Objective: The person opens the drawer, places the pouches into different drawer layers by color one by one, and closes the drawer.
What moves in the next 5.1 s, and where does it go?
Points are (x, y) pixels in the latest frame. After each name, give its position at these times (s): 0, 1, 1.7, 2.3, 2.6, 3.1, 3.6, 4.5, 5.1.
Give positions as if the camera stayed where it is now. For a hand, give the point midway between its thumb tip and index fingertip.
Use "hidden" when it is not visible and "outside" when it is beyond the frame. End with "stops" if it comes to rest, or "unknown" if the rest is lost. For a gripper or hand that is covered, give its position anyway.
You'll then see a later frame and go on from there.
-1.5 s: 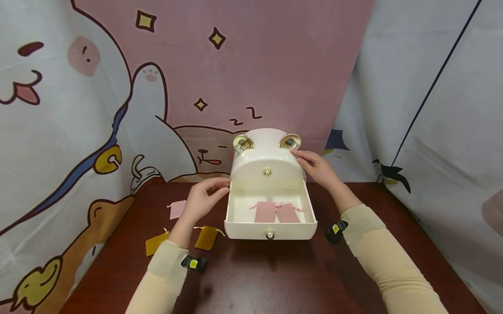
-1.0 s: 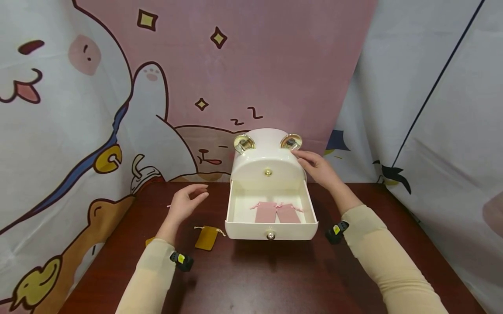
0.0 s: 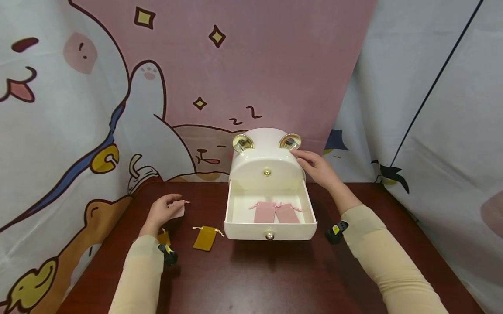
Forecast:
pink drawstring pouch: (178, 210) (180, 208) (186, 213) (186, 214) (184, 213) (186, 204) (197, 196) (235, 193) (255, 200)
left hand: (186, 200) (183, 205) (183, 209) (183, 211) (181, 210) (183, 199) (194, 188) (233, 181) (255, 188)

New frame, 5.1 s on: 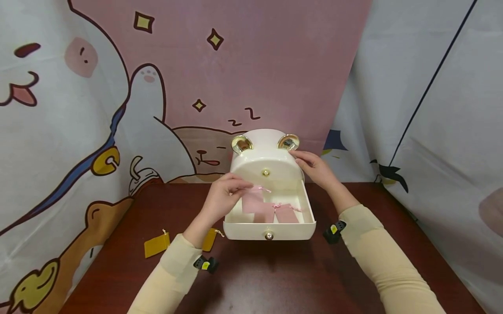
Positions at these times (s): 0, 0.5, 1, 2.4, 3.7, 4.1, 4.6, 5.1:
white rectangular drawer with gold knob: (270, 230) (270, 230) (270, 230) (270, 230) (268, 218) (269, 207) (268, 194) (267, 188)
left hand: (254, 188) (257, 189) (260, 193) (277, 240) (275, 224) (276, 213) (275, 198) (274, 192)

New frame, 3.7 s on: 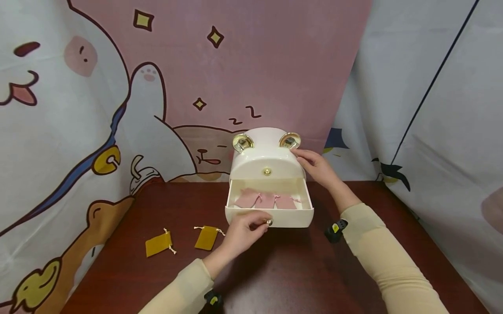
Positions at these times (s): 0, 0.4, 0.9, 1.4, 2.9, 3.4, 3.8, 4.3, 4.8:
white rectangular drawer with gold knob: (270, 217) (270, 206) (269, 192) (268, 187) stops
white curved drawer with gold knob: hidden hidden hidden (268, 204) (268, 204) (268, 205) (269, 210) (270, 225) (271, 238)
left hand: (276, 223) (278, 212) (276, 197) (275, 191) (277, 209) (277, 208) (278, 215) (279, 232) (280, 246)

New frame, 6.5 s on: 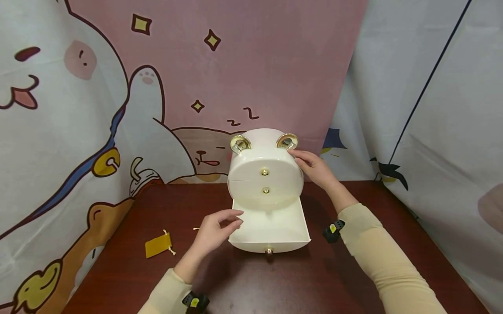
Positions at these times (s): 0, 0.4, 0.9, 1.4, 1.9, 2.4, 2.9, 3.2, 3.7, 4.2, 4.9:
yellow drawstring pouch: (206, 239) (206, 239) (206, 239) (206, 239) (206, 240) (207, 241) (209, 223) (215, 216) (240, 220) (263, 218) (275, 229)
left hand: (248, 220) (230, 212) (222, 217) (220, 224) (219, 228) (216, 231) (214, 212) (220, 204) (247, 206) (271, 205) (286, 201)

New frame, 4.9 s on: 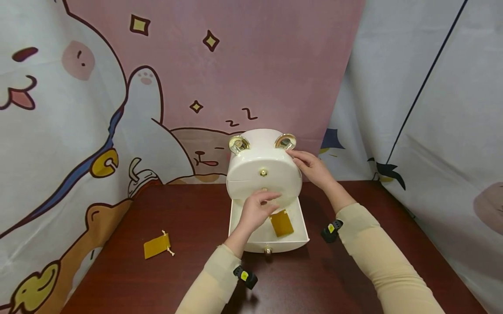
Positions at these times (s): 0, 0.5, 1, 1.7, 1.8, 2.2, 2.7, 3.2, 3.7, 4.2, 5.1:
yellow drawstring pouch: (156, 246) (156, 246) (156, 246) (156, 246) (156, 246) (156, 246) (156, 246) (157, 247) (158, 247) (158, 250) (173, 245)
left hand: (285, 201) (279, 204) (260, 210) (218, 216) (213, 218) (192, 223) (177, 228) (172, 235) (170, 238) (168, 240) (174, 236)

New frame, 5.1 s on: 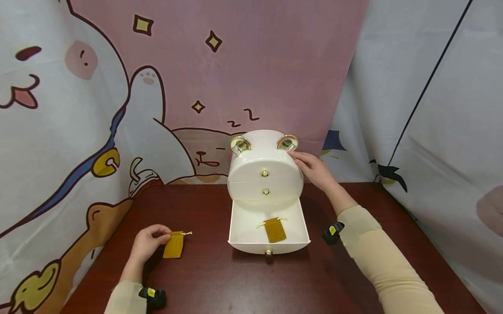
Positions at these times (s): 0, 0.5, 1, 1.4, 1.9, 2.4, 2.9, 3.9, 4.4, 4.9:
yellow drawstring pouch: (174, 245) (191, 235) (207, 228) (222, 225) (241, 227) (252, 226) (262, 234) stops
left hand: (174, 236) (190, 226) (206, 218) (220, 215) (240, 216) (250, 214) (252, 211) (262, 234) (271, 253) (277, 258)

